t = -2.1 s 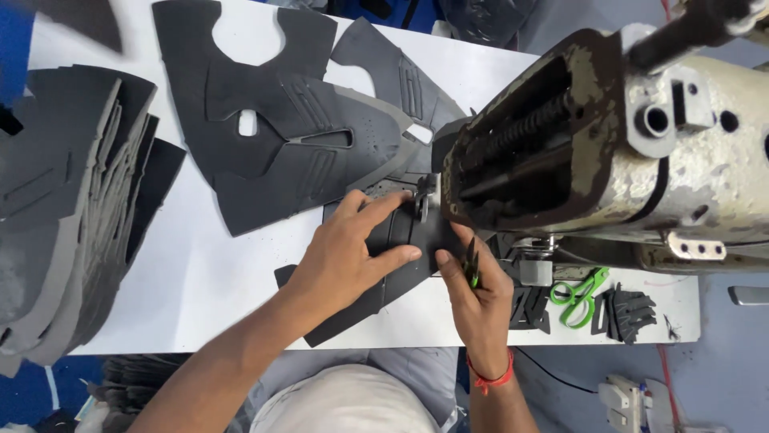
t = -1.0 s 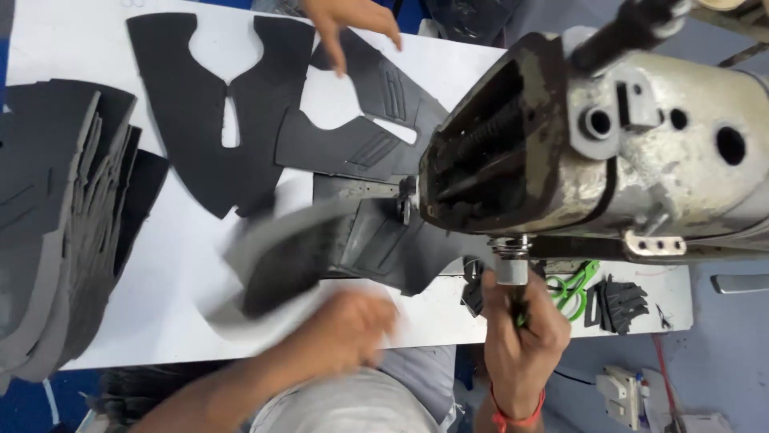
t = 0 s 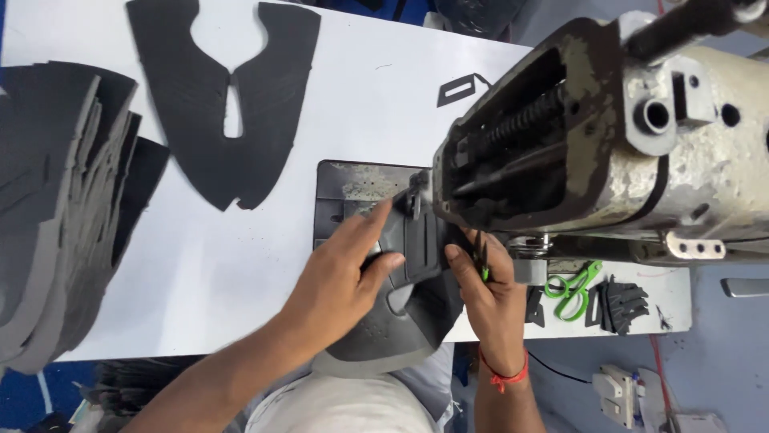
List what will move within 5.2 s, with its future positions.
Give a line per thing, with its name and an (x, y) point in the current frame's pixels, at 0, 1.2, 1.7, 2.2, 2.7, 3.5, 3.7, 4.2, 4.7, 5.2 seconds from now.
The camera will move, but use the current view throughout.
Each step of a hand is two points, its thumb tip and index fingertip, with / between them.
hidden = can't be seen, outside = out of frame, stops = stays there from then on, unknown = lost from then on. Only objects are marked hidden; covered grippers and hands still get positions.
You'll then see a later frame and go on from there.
dark grey shoe upper: (408, 274) (370, 242) (397, 203) (401, 234) (385, 233) (386, 192) (403, 147) (385, 136) stops
green-handled thread snips: (482, 259) hidden (511, 263) (469, 298) (483, 275) (490, 234) hidden hidden hidden (450, 307)
left hand: (400, 259)/(386, 198) (411, 165)/(439, 139) (409, 253)/(394, 222) (395, 224)/(393, 221) (385, 263)/(379, 190) (386, 189)/(393, 127) (389, 177)/(386, 113) (334, 192)/(308, 136) (295, 308)/(297, 291) (420, 304)/(420, 297)
right hand: (453, 252)/(459, 233) (487, 234)/(483, 226) (481, 246)/(491, 236) (435, 293)/(445, 259) (449, 270)/(460, 242) (467, 244)/(458, 208) (487, 231)/(488, 210) (506, 189)/(482, 189) (470, 206)/(458, 196) (426, 321)/(422, 284)

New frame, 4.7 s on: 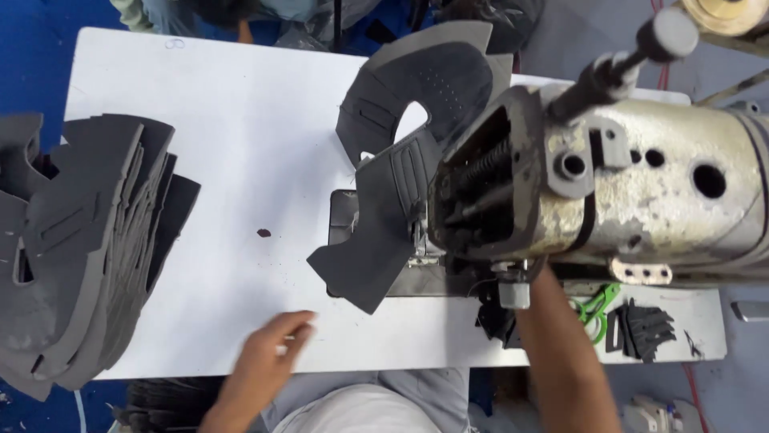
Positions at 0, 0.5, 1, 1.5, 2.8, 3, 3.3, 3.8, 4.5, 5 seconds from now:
dark grey shoe upper: (390, 168) (390, 168) (387, 190) (390, 196) stops
dark grey shoe upper: (54, 241) (54, 241) (54, 241) (46, 268) (424, 400) (437, 381) (431, 392) (430, 377) (421, 373) (422, 368)
small black slotted patch: hidden (429, 339) (415, 349) (425, 352) (630, 413) (517, 411) (439, 365) (434, 363) (423, 357) (423, 356)
green-handled thread snips: hidden (458, 333) (444, 352) (455, 358) outside (570, 427) (490, 393) (500, 391) (483, 383) (473, 382)
left hand: (309, 331)/(311, 315) (428, 329)/(428, 323) (333, 287)/(349, 302) (20, 268)/outside (384, 401)/(380, 370) (423, 376)/(432, 326) (418, 374)/(436, 331) (429, 371)/(434, 336) (420, 364)/(416, 334) (419, 366)/(408, 323)
right hand: (480, 234)/(469, 225) (434, 346)/(431, 309) (419, 350)/(410, 348) (428, 361)/(424, 352) (610, 416)/(615, 419) (528, 406)/(542, 389) (454, 388)/(462, 368) (472, 379)/(470, 365) (460, 374)/(449, 360) (443, 380)/(438, 360)

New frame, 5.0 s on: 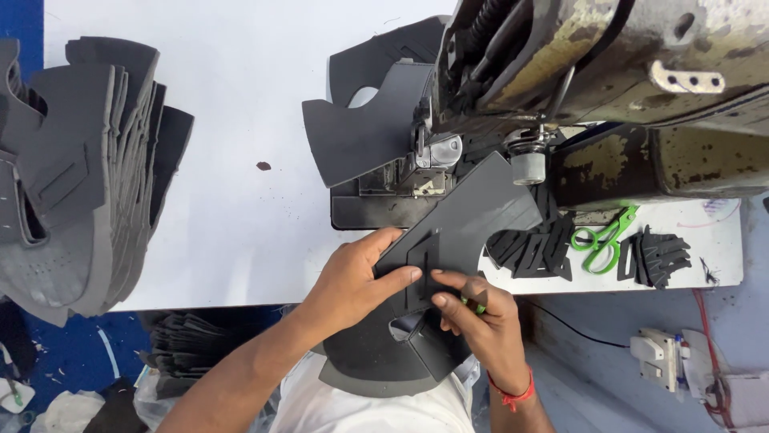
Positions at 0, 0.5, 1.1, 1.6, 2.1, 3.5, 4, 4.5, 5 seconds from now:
dark grey shoe upper: (379, 108) (379, 108) (379, 108) (379, 108) (379, 108) (379, 108) (379, 108) (293, 139) (256, 91)
dark grey shoe upper: (421, 279) (423, 272) (398, 234) (387, 216) (390, 205) (402, 148) (401, 156) stops
small black slotted patch: (422, 271) (417, 267) (404, 224) (399, 202) (402, 190) (383, 130) (381, 139) stops
green-handled thread snips: (473, 297) (471, 291) (461, 256) (462, 226) (458, 221) (612, 307) (421, 338) (423, 299) (388, 234)
left hand: (417, 273)/(406, 237) (422, 246)/(405, 230) (408, 192)/(397, 197) (407, 159)/(411, 158) (419, 176)/(398, 137) (396, 142)/(373, 108) (356, 155)/(337, 170) (331, 125)/(335, 161) (293, 164)/(295, 117)
right hand: (443, 296)/(438, 278) (436, 291)/(434, 265) (421, 252)/(422, 222) (421, 220)/(421, 194) (420, 216)/(434, 206) (553, 276)/(561, 273) (397, 327)/(387, 321) (418, 297)/(401, 292) (379, 243)/(383, 241)

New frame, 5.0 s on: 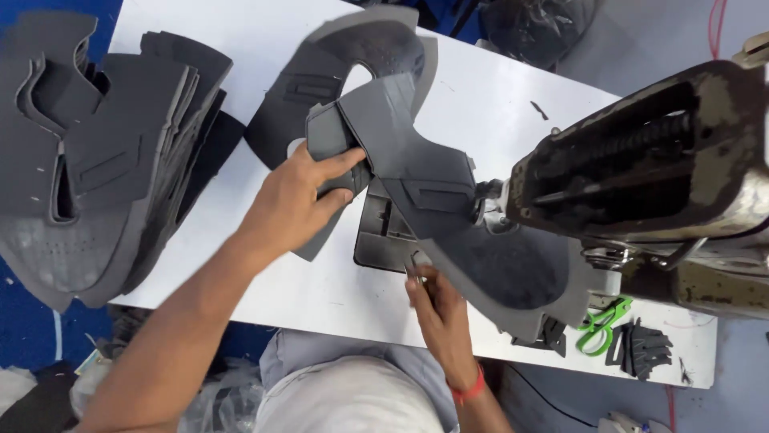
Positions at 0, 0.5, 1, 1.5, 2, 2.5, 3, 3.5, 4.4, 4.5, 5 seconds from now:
dark grey shoe upper: (330, 120) (318, 104) (319, 78) stops
dark grey shoe upper: (457, 216) (457, 216) (458, 230) (430, 247) (444, 231) (451, 202) (397, 235) (429, 261) (436, 234) (440, 229) (400, 229)
small black slotted patch: (439, 197) (439, 197) (441, 218) (442, 237) (449, 219) (459, 186) (443, 236) (466, 241) (473, 214) (477, 204) (440, 202)
green-handled thread snips: (418, 274) (429, 287) (443, 303) (514, 271) (512, 276) (513, 253) (562, 336) (521, 273) (523, 260) (524, 258) (536, 270)
left hand: (353, 197)/(365, 154) (325, 195)/(349, 139) (457, 208)/(452, 147) (460, 256)/(451, 204) (466, 243)/(457, 177) (456, 210)/(458, 147) (444, 385)/(430, 399) (457, 248)/(452, 196) (462, 206)/(466, 158) (466, 198)/(473, 149) (487, 176)/(510, 153)
right hand: (410, 282)/(410, 279) (381, 218)/(372, 228) (421, 292)/(438, 250) (483, 255)/(488, 232) (480, 258)/(494, 233) (490, 230)/(489, 238) (543, 303)/(541, 296) (493, 265)/(506, 239) (496, 239)/(498, 234) (501, 237)/(500, 229) (541, 244)/(549, 230)

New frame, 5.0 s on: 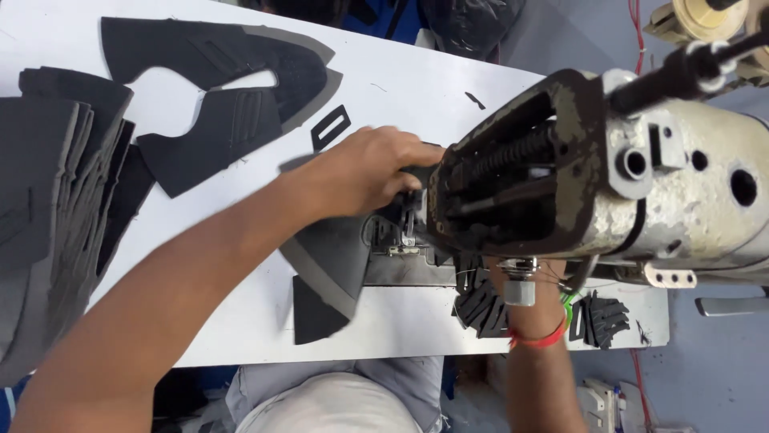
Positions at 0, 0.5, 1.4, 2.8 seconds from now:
dark grey shoe upper: (342, 247) (391, 225) (379, 236) (365, 196)
small black slotted patch: (376, 215) (338, 219) (379, 168) hidden
green-handled thread snips: (485, 269) (499, 281) (466, 287) (392, 335)
left hand: (418, 181)/(439, 153) (405, 261)/(387, 238) (385, 268)/(374, 202) (301, 133)/(304, 117)
right hand: (495, 235)/(501, 219) (470, 267)/(490, 275) (434, 283)/(442, 258) (380, 324)/(384, 319)

